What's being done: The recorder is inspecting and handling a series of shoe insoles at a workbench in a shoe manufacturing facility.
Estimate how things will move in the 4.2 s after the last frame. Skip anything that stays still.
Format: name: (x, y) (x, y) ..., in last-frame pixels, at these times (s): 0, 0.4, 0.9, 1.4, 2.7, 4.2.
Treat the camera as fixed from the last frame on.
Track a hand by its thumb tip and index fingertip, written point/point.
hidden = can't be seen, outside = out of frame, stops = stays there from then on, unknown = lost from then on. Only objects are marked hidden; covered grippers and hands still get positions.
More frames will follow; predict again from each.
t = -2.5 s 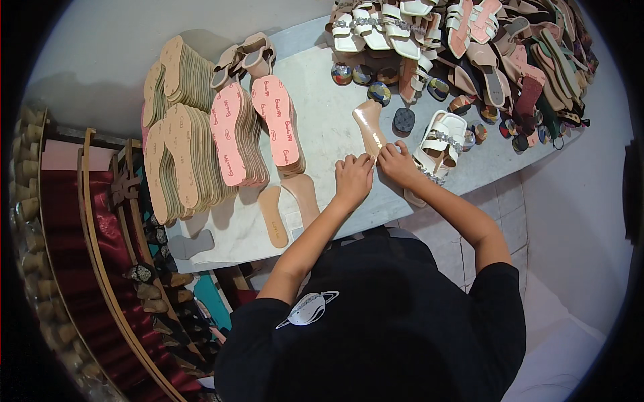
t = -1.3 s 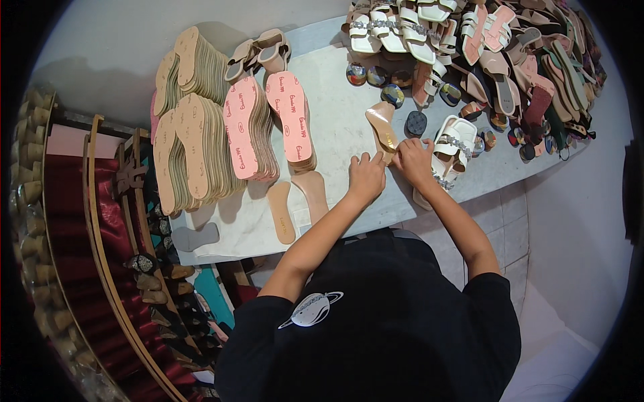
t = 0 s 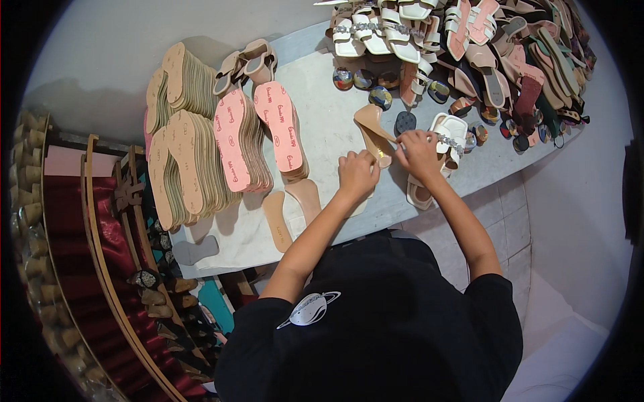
tan insole liner with gold logo: (373, 125) (372, 128) (370, 121) (371, 117) (351, 153) (282, 217)
left hand: (374, 170)/(375, 161) (365, 140)/(364, 129) (358, 144)/(361, 132) (359, 146)/(360, 132) (351, 158)/(356, 161) (299, 253)/(271, 226)
right hand: (399, 148)/(401, 143) (383, 159)/(388, 150) (375, 133)/(379, 132) (384, 122)/(389, 123) (361, 182)/(360, 173) (289, 220)/(280, 205)

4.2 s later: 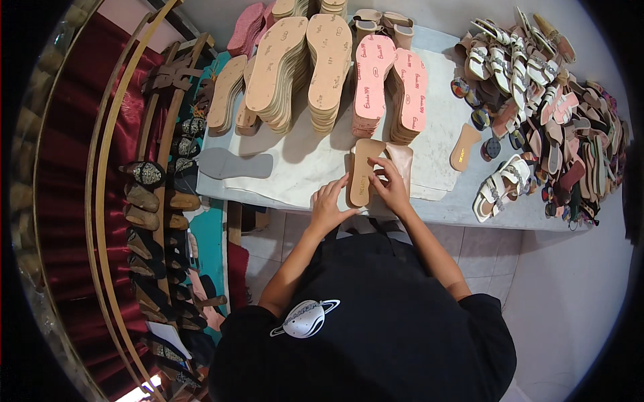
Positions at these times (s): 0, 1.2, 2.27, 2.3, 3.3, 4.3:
left hand: (360, 215)/(347, 175) (355, 211)/(349, 179) (354, 209)/(355, 196) (354, 210)/(354, 197) (350, 200)/(358, 154) (361, 193)/(369, 149)

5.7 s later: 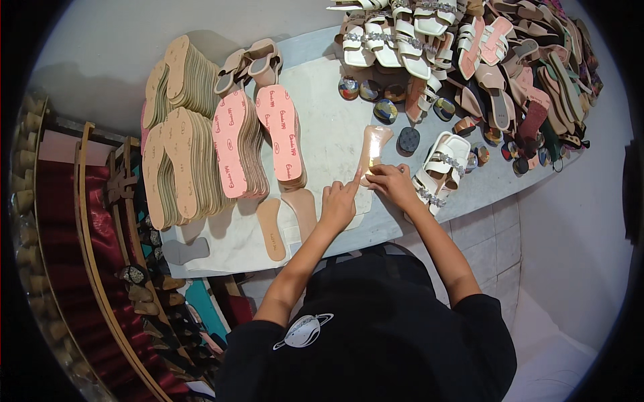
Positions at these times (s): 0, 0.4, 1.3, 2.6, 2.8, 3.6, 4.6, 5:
tan insole liner with gold logo: (373, 152) (373, 150) (372, 150) (375, 154) (375, 154) (383, 143) (381, 135) (385, 134)
left hand: (349, 198)/(359, 170) (349, 199)/(361, 171) (349, 197)/(358, 168) (356, 196)/(363, 179) (354, 196)/(364, 176) (365, 165)/(370, 152) (360, 159)/(369, 141) (368, 157)/(366, 144)
right hand: (371, 188)/(370, 178) (372, 184)/(373, 178) (361, 184)/(370, 175) (371, 183)/(378, 182) (375, 182)/(380, 180) (399, 174)/(402, 171) (384, 143)/(383, 138) (394, 131)/(390, 126)

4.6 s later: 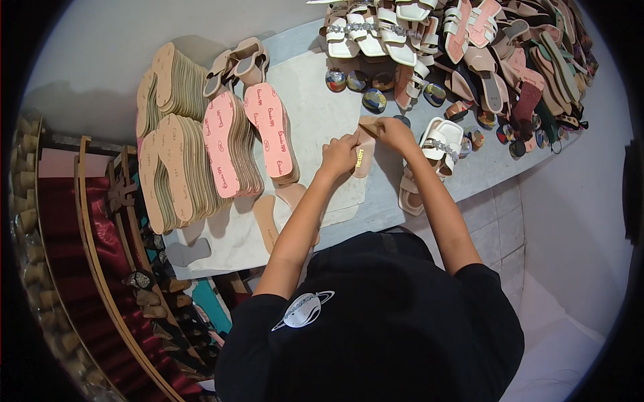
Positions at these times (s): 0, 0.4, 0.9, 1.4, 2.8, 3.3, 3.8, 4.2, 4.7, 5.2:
tan insole liner with gold logo: (371, 126) (375, 124) (378, 122) (383, 119) (335, 183) (300, 202) (274, 223) stops
left hand: (352, 150)/(360, 132) (360, 148)/(358, 135) (359, 143)/(357, 139) (359, 144)/(360, 137) (328, 169)/(333, 165) (298, 233)/(292, 215) (276, 248)/(268, 232) (285, 256)/(261, 234) unknown
right hand: (374, 133)/(374, 128) (384, 120)/(381, 116) (392, 119)/(387, 113) (397, 114)/(393, 111) (340, 192)/(337, 172) (306, 210)/(302, 190) (282, 235)/(272, 214) stops

